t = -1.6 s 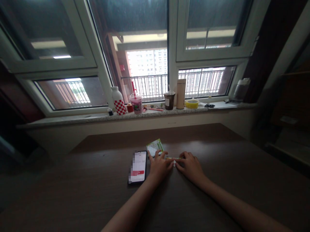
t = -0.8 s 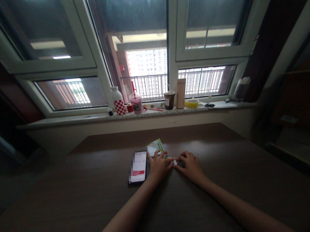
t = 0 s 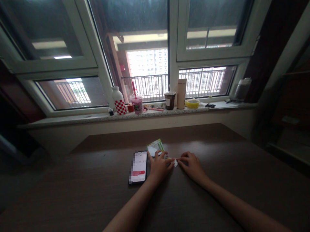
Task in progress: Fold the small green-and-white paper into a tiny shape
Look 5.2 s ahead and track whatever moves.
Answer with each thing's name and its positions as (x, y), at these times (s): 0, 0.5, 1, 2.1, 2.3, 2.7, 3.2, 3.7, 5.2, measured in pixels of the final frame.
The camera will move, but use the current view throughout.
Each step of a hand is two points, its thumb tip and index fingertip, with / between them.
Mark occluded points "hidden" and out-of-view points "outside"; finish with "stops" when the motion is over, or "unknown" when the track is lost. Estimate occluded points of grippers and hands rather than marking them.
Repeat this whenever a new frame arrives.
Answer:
right hand: (178, 161)/(177, 161) (178, 162)/(176, 160) (178, 162)/(176, 160) (181, 164)/(178, 164) (180, 165)/(178, 165) (181, 163)/(180, 164) (184, 160)/(183, 160) (186, 159)/(184, 158) (177, 164)/(180, 158)

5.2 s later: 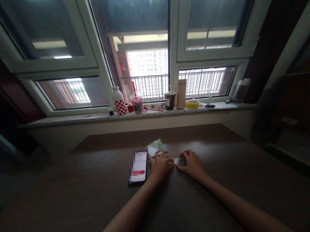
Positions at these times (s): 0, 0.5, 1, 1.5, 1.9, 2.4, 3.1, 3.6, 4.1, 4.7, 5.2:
right hand: (177, 164)/(180, 158) (181, 160)/(180, 160) (182, 160)/(180, 159) (183, 157)/(180, 156) (180, 158)/(181, 158) (178, 161)/(181, 158) (180, 161)/(179, 158) (180, 163)/(179, 164) (183, 157)/(181, 156) (181, 156)/(181, 158) (179, 159)/(181, 157)

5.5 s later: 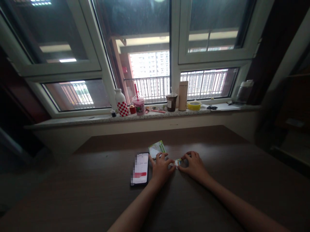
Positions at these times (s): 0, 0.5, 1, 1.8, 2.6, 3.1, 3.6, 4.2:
small folded green-and-white paper: (177, 163) (177, 163) (177, 163) (177, 163) (177, 164) (178, 156) (175, 160) (177, 160)
left hand: (175, 166)/(174, 163) (175, 166)/(174, 163) (175, 166)/(174, 163) (175, 166)/(174, 163) (174, 166)/(175, 160) (171, 164)/(170, 151) (174, 164)/(176, 164) (177, 166)/(176, 164)
right hand: (179, 166)/(182, 159) (182, 160)/(182, 156) (181, 166)/(181, 167) (183, 158)/(183, 159) (181, 163)/(177, 161) (182, 159)/(183, 160) (178, 168)/(178, 165) (179, 165)/(177, 164)

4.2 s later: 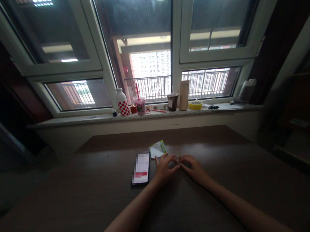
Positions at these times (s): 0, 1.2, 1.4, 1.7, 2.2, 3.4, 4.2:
left hand: (178, 166)/(177, 164) (177, 167)/(177, 161) (176, 166)/(177, 161) (174, 164)/(176, 162) (170, 165)/(175, 162) (176, 166)/(177, 162) (178, 166)/(178, 160)

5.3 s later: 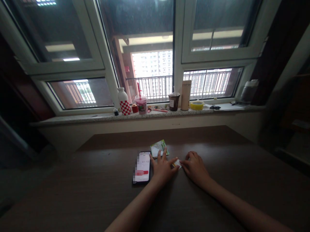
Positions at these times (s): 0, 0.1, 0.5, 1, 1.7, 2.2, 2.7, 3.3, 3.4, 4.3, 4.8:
left hand: (180, 166)/(177, 158) (180, 166)/(177, 158) (180, 166)/(177, 158) (179, 166)/(177, 158) (178, 165)/(177, 158) (175, 165)/(176, 160) (175, 166)/(174, 167) (175, 164)/(175, 159) stops
right hand: (182, 163)/(180, 163) (182, 164)/(182, 164) (182, 164)/(185, 166) (182, 165)/(177, 164) (181, 166)/(174, 162) (179, 167)/(175, 162) (180, 166)/(177, 162) (181, 166)/(176, 161) (181, 166)/(175, 162) (181, 164)/(177, 158) (181, 163)/(181, 161)

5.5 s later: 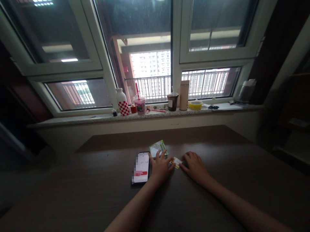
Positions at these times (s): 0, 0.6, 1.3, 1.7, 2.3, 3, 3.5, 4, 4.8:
left hand: (175, 164)/(174, 159) (175, 163)/(175, 158) (175, 165)/(173, 166) (175, 165)/(173, 167) (173, 164)/(173, 159) (174, 163)/(173, 155) (173, 163)/(173, 155) (174, 164)/(175, 161) (174, 164)/(174, 159)
right hand: (181, 163)/(182, 160) (180, 164)/(176, 158) (180, 164)/(176, 158) (180, 164)/(176, 159) (180, 166)/(176, 160) (182, 162)/(183, 162) (184, 160)/(182, 160) (181, 164)/(177, 160) (181, 166)/(176, 163)

